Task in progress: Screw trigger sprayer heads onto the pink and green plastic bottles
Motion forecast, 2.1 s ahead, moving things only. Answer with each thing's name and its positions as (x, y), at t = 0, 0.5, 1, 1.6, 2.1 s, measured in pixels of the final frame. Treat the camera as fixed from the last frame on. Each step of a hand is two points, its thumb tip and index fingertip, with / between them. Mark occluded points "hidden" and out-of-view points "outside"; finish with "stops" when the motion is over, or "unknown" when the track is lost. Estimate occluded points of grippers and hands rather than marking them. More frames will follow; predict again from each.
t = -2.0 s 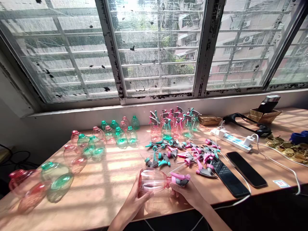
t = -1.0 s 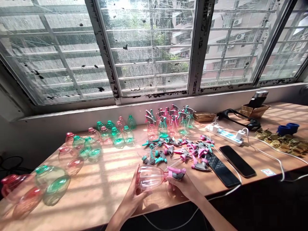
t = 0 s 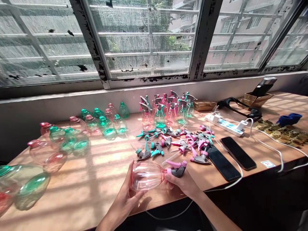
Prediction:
pink plastic bottle: (147, 176) (147, 178) (147, 180) (143, 186) (139, 186)
pink and grey trigger sprayer head: (177, 169) (178, 174) (180, 184) (181, 190) (175, 199)
left hand: (144, 185)/(131, 161) (140, 189)/(131, 163) (142, 190)/(132, 164) (137, 201)/(128, 167) (134, 198)/(128, 166)
right hand: (165, 174)/(164, 175) (164, 179)/(166, 183) (163, 188)/(165, 183) (162, 194)/(164, 188) (156, 206)/(160, 194)

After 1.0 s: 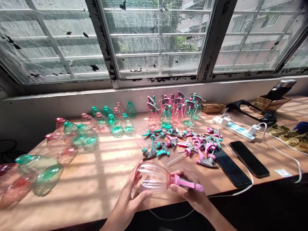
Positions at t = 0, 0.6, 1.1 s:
pink plastic bottle: (153, 178) (150, 182) (145, 182)
pink and grey trigger sprayer head: (186, 184) (188, 190) (181, 198)
left hand: (148, 187)/(139, 161) (144, 196)/(135, 163) (141, 193)/(135, 162)
right hand: (169, 187)/(171, 182) (169, 192)/(170, 187) (162, 204)/(165, 192)

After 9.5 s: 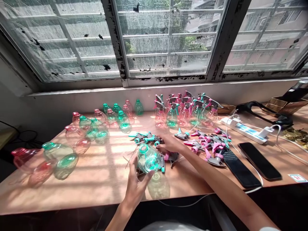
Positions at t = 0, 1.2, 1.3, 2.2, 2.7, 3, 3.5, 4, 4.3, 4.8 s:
green plastic bottle: (149, 160) (162, 174) (164, 176) (157, 168) (158, 168) (160, 171) (159, 171) (159, 171) (158, 171) (161, 174)
teal and grey trigger sprayer head: hidden (206, 136) (212, 135) (203, 152) (180, 155) (183, 161) (188, 161) (188, 162) (186, 164) (190, 166)
left hand: (151, 168)/(140, 154) (161, 188)/(157, 161) (163, 191)/(159, 163) (159, 178)/(152, 158) (159, 177)/(153, 157) (160, 181)/(157, 164) (160, 182)/(151, 159) (154, 180)/(147, 157) (151, 177)/(148, 156) (158, 188)/(151, 158)
right hand: (158, 146)/(154, 139) (205, 146)/(217, 137) (211, 144)/(221, 138) (189, 155)/(195, 148) (186, 161)/(176, 167) (191, 155)/(181, 174) (184, 171)/(181, 176) (185, 175)/(175, 165) (186, 165)/(172, 169) (177, 169)/(177, 168)

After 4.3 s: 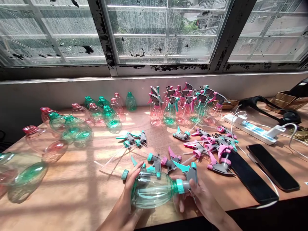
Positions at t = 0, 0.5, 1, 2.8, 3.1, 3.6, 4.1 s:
teal and grey trigger sprayer head: (190, 178) (194, 179) (195, 182) (193, 184) (194, 182) (194, 188) (195, 187)
left hand: (143, 198)/(139, 168) (153, 213)/(144, 169) (143, 196)/(139, 168) unknown
right hand: (190, 181)/(170, 183) (177, 186)/(177, 181) (178, 193)/(176, 187) (177, 195)/(175, 189) (178, 192)/(175, 185) (178, 196)/(176, 189) (178, 194)/(177, 188)

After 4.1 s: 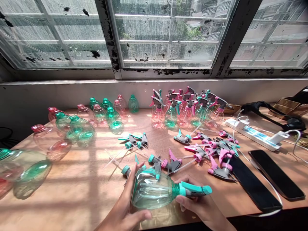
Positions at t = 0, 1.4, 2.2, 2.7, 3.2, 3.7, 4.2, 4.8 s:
left hand: (147, 207)/(137, 166) (148, 203)/(138, 166) (149, 205)/(137, 166) (149, 205)/(135, 164) (147, 202)/(137, 166) (145, 199)/(139, 167) (148, 207)/(138, 167) (146, 199)/(138, 165)

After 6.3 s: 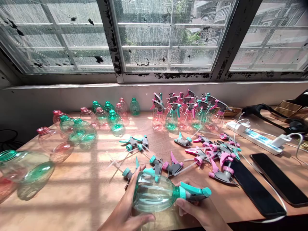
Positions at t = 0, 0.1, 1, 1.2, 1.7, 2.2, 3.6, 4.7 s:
green plastic bottle: (154, 193) (154, 193) (155, 193) (155, 190) (155, 191) (155, 191) (155, 191) (158, 188)
teal and grey trigger sprayer head: (194, 193) (194, 192) (194, 192) (194, 191) (194, 188) (194, 190) (195, 191) (197, 185)
left hand: (149, 213)/(140, 169) (149, 210)/(140, 169) (150, 211)/(139, 168) (146, 203)/(138, 168) (145, 199)/(140, 168) (148, 205)/(140, 168) (150, 210)/(138, 167) (154, 201)/(141, 163)
right hand: (177, 199)/(176, 196) (178, 198)/(177, 197) (177, 199)/(176, 196) (177, 198)/(178, 200) (177, 195)/(174, 196) (177, 198)/(183, 207) (178, 199)/(184, 208) (181, 190)/(179, 188)

